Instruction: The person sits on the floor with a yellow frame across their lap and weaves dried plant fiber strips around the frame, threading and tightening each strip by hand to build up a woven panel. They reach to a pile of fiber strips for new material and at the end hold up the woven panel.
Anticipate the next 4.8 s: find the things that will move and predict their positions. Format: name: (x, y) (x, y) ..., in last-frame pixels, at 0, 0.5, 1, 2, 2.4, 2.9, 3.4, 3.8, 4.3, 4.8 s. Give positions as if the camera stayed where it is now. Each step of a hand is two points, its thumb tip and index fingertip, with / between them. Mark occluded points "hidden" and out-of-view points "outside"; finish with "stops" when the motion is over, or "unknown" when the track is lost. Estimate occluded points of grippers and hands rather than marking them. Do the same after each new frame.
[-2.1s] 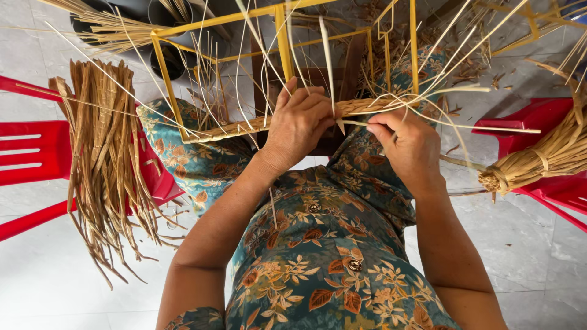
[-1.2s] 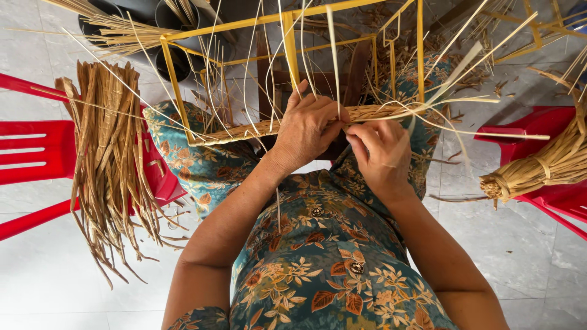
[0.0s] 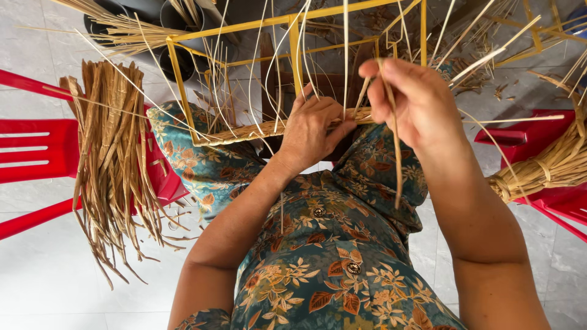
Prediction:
dried tan fiber strip: (389, 96) (347, 48) (370, 42) (376, 34) (371, 38) (375, 37) (359, 40) (352, 56) (350, 69) (378, 201)
right hand: (392, 63)/(366, 70) (353, 82)/(342, 74) (370, 34)/(365, 44) (361, 80)/(358, 81) (356, 82)/(356, 84) (360, 76)/(358, 79) (354, 98)/(349, 94) (354, 112)/(358, 101) (352, 137)/(342, 142) (407, 222)/(405, 227)

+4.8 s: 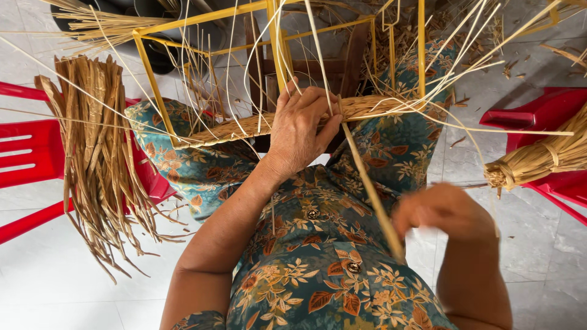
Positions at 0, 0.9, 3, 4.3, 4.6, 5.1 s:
dried tan fiber strip: (374, 197) (409, 169) (379, 21) (375, 48) (375, 49) (383, 44)
left hand: (338, 117)/(333, 114) (332, 126)/(341, 111) (348, 127)/(342, 111) (348, 123)/(342, 116) (347, 117)/(340, 114) (345, 122)/(341, 115)
right hand: (404, 219)/(401, 224) (382, 146)/(380, 149) outside/(375, 5) (354, 63)/(356, 59) (353, 66)/(354, 62) (364, 66)/(360, 67)

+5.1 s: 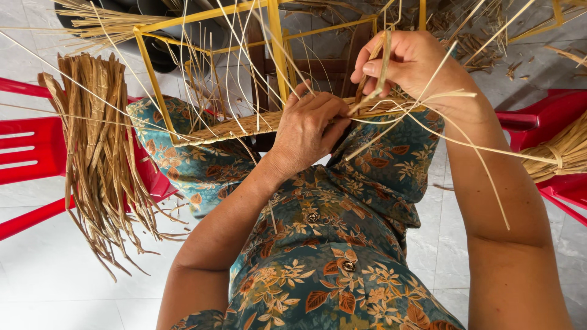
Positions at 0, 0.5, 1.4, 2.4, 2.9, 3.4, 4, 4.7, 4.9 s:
yellow wire basket frame with woven panel: (281, 73) (280, 73) (280, 74) (285, 73) (286, 73) (285, 70) (281, 65) stops
dried tan fiber strip: (385, 44) (387, 47) (375, 56) (363, 66) (355, 69) (352, 54) (356, 108) (358, 130) (376, 150)
left hand: (346, 122)/(342, 115) (345, 119)/(345, 113) (347, 121)/(341, 112) (347, 123)/(341, 112) (348, 124)/(342, 114) (347, 114)/(344, 112) (345, 103)/(338, 103) (345, 99)/(339, 98) (349, 113)/(355, 103)
right hand: (366, 65)/(362, 67) (367, 76)/(350, 56) (358, 97)/(348, 85) (363, 109)/(372, 101) (360, 117)/(361, 107) (461, 72)/(446, 78) (370, 135)/(361, 138) (360, 137)/(352, 140) (378, 159)/(366, 164)

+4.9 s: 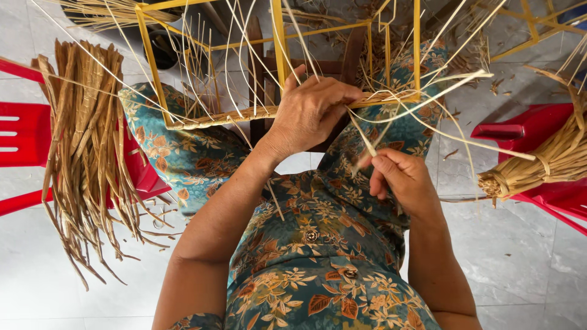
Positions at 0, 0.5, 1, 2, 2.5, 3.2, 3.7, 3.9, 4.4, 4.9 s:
yellow wire basket frame with woven panel: (281, 55) (286, 56) (297, 61) (297, 63) (297, 57) (297, 59) (295, 61) (294, 62) (295, 65) (295, 67)
dried tan fiber strip: (371, 149) (391, 158) (406, 135) (393, 97) (392, 38) (394, 40) (396, 42) (389, 51) (375, 66) (393, 70)
left hand: (346, 109)/(351, 98) (352, 115)/(350, 103) (352, 122)/(348, 117) (349, 118)/(347, 112) (356, 120)/(346, 115) (353, 112)/(349, 112) (360, 114)/(350, 115) (356, 113)/(349, 112) (356, 114)/(347, 109) (352, 134)/(346, 121)
right hand: (374, 158)/(361, 164) (400, 122)/(373, 124) (412, 174)/(398, 172) (374, 72)/(372, 70) outside unknown

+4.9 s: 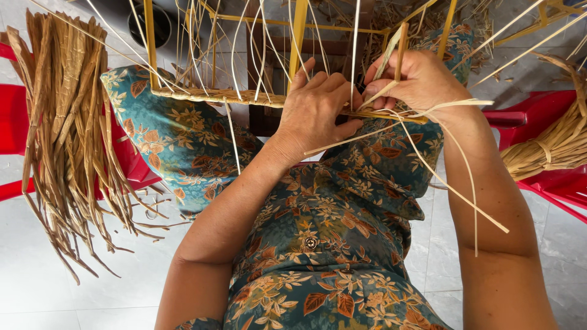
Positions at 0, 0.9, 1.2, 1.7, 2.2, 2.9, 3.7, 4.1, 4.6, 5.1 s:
dried tan fiber strip: (400, 53) (385, 64) (379, 76) (368, 179) (356, 174) (352, 108) (381, 40) (390, 67) (383, 67) (369, 85)
left hand: (356, 121)/(351, 107) (359, 115)/(350, 109) (360, 107)/(351, 110) (357, 109)/(347, 108) (357, 103)/(345, 105) (363, 108)/(352, 106) (360, 110)/(358, 104) (355, 121)/(351, 109) (351, 122)/(346, 104) (359, 115)/(354, 109)
right hand: (370, 88)/(369, 85) (374, 94)/(366, 82) (424, 126)/(416, 133) (392, 226)/(396, 228) (343, 151)/(344, 138) (367, 184)/(364, 151) (387, 30)/(373, 20) (392, 39)/(382, 53) (387, 39)/(379, 53) (385, 88)/(377, 79)

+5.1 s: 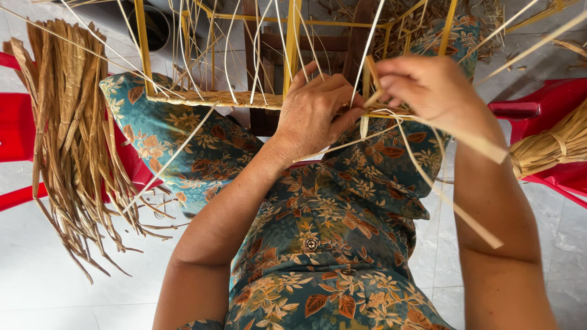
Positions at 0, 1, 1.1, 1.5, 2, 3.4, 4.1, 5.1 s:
dried tan fiber strip: (371, 81) (383, 174) (379, 174) (414, 170) (391, 40) (395, 65) (392, 71) (386, 83)
left hand: (360, 113)/(355, 106) (364, 109)/(350, 108) (363, 108)/(348, 107) (361, 129)/(370, 105) (373, 103)/(363, 102) (369, 119)/(360, 108) (369, 115)/(358, 109) (363, 113)/(356, 108)
right hand: (388, 83)/(379, 74) (402, 148)/(385, 146) (369, 144)/(363, 147) (419, 163)/(403, 168) (449, 91)/(443, 81) (391, 72)/(387, 70) (386, 83)/(382, 77) (375, 100)/(376, 91)

